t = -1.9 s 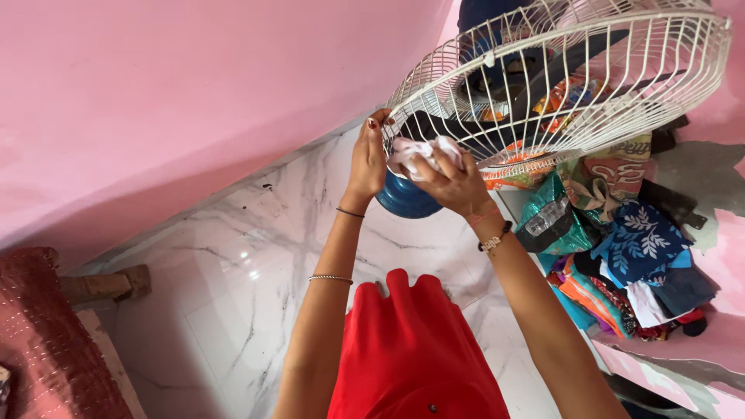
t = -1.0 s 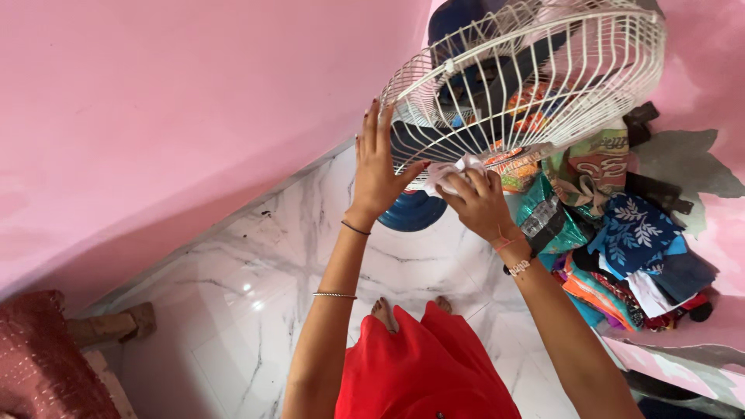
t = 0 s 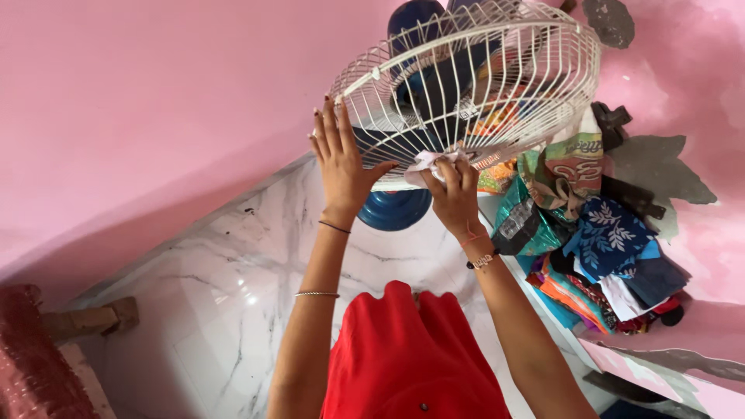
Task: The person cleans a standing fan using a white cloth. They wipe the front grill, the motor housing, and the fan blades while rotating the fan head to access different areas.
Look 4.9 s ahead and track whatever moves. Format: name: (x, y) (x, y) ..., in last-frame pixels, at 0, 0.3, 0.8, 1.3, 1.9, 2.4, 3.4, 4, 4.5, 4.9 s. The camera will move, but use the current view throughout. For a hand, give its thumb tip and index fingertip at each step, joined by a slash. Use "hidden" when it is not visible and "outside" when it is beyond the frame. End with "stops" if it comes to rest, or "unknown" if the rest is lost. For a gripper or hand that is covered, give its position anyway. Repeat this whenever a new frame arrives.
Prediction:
white cloth: (435, 165) (470, 122) (467, 136) (557, 103) (502, 129) (528, 150) (587, 109) (524, 165) (525, 146) (511, 163)
left hand: (395, 164)/(339, 105) (429, 151)/(393, 67) (438, 140)/(415, 50) (458, 142)/(445, 36) (475, 129)/(494, 31) (479, 130)/(508, 39) (481, 119)/(538, 72) (480, 128)/(539, 76) (492, 153)/(511, 100) (489, 141)/(517, 97)
right hand: (437, 179)/(424, 169) (467, 145)/(459, 130) (458, 150)/(463, 134) (539, 126)/(561, 101) (493, 142)/(502, 125) (522, 169)/(530, 148) (566, 121)/(592, 104) (523, 176)/(537, 160) (516, 147)/(548, 136) (510, 166)/(526, 158)

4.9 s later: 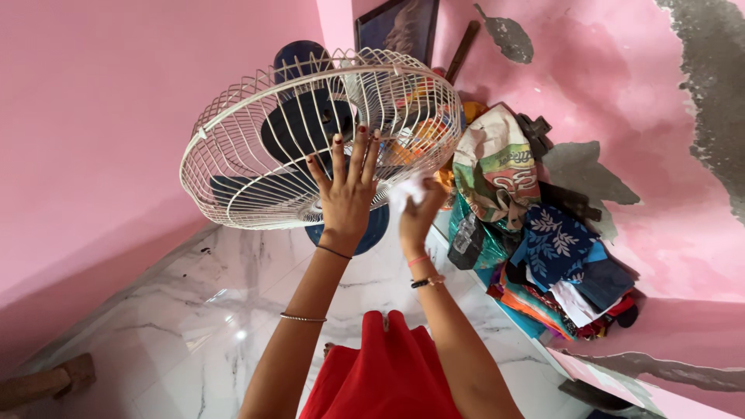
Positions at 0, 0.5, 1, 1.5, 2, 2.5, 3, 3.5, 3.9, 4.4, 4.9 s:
white cloth: (411, 189) (458, 113) (412, 182) (473, 140) (418, 177) (444, 159) (373, 187) (349, 169) (343, 169) (303, 209) (323, 192)
standing fan with white grill: (321, 141) (313, 142) (313, 145) (321, 137) (323, 139) (317, 141) (311, 143) (296, 145) (314, 137) (318, 135) (324, 135)
left hand: (369, 175)/(374, 135) (372, 165)/(406, 128) (377, 172)/(402, 133) (366, 170)/(408, 138) (375, 169)/(384, 137) (343, 179)/(352, 147) (313, 201)/(287, 157) (279, 194)/(243, 152) (265, 189)/(196, 145) (262, 188)/(200, 146) (240, 177)/(209, 151)
right hand: (410, 192)/(424, 183) (454, 117)/(466, 100) (404, 185)/(425, 173) (472, 144)/(493, 128) (417, 175)/(436, 165) (438, 164)/(461, 149) (371, 192)/(383, 173) (352, 181)/(355, 167) (342, 178)/(331, 169) (312, 219)/(292, 215) (325, 207)/(305, 200)

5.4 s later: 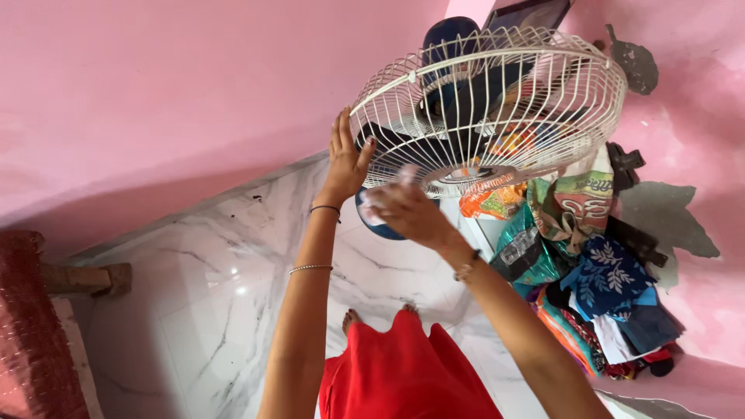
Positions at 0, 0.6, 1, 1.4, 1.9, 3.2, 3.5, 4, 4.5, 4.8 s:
white cloth: (387, 196) (436, 187) (391, 185) (394, 188) (449, 184) (475, 176) (546, 131) (574, 76) (567, 39) (554, 81)
left hand: (372, 143)/(345, 110) (372, 149)/(346, 118) (391, 164)/(342, 118) (396, 166)/(347, 121) (396, 166)/(346, 119) (415, 161)/(375, 93) (414, 161)/(374, 94) (408, 161)/(366, 96) (519, 134)/(519, 29) (512, 131)/(523, 28)
right hand: (385, 212)/(369, 205) (434, 202)/(422, 191) (382, 214)/(368, 202) (406, 205)/(390, 191) (450, 203)/(433, 191) (486, 185)/(477, 163) (556, 136)/(550, 129) (591, 119)/(610, 57) (542, 63)/(566, 25) (542, 97)/(550, 73)

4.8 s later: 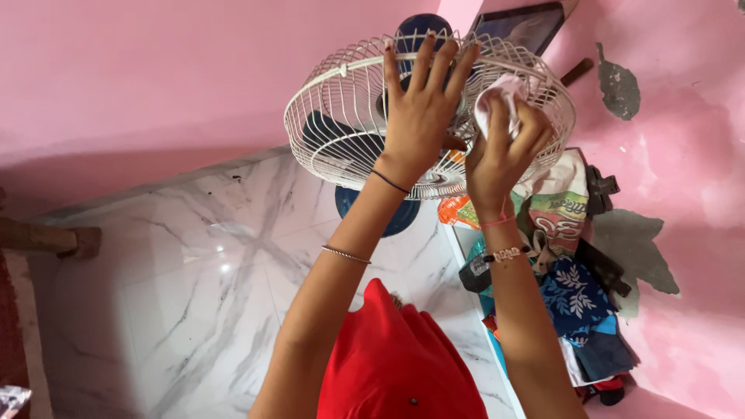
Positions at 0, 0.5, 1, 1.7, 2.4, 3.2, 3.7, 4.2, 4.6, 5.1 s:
white cloth: (498, 102) (552, 114) (531, 119) (512, 136) (454, 144) (447, 134) (411, 187) (451, 162) (446, 177) (459, 187)
standing fan with white grill: (431, 116) (418, 123) (409, 123) (410, 123) (404, 113) (409, 109) (410, 117) (410, 119) (417, 120) (420, 120)
left hand: (460, 148)/(471, 40) (441, 110)/(482, 30) (458, 159)/(486, 59) (444, 149)/(409, 56) (408, 133)/(360, 40) (409, 129)/(365, 37) (411, 124)/(364, 43) (412, 124)/(366, 43) (419, 126)/(374, 43) (425, 131)/(380, 45)
right hand: (486, 117)/(494, 94) (559, 118)/(591, 88) (513, 141)/(517, 117) (506, 150)/(534, 126) (456, 155)/(459, 141) (454, 154)/(451, 140) (419, 198)/(407, 186) (453, 165)/(442, 159) (440, 180)/(432, 180) (465, 198)/(457, 184)

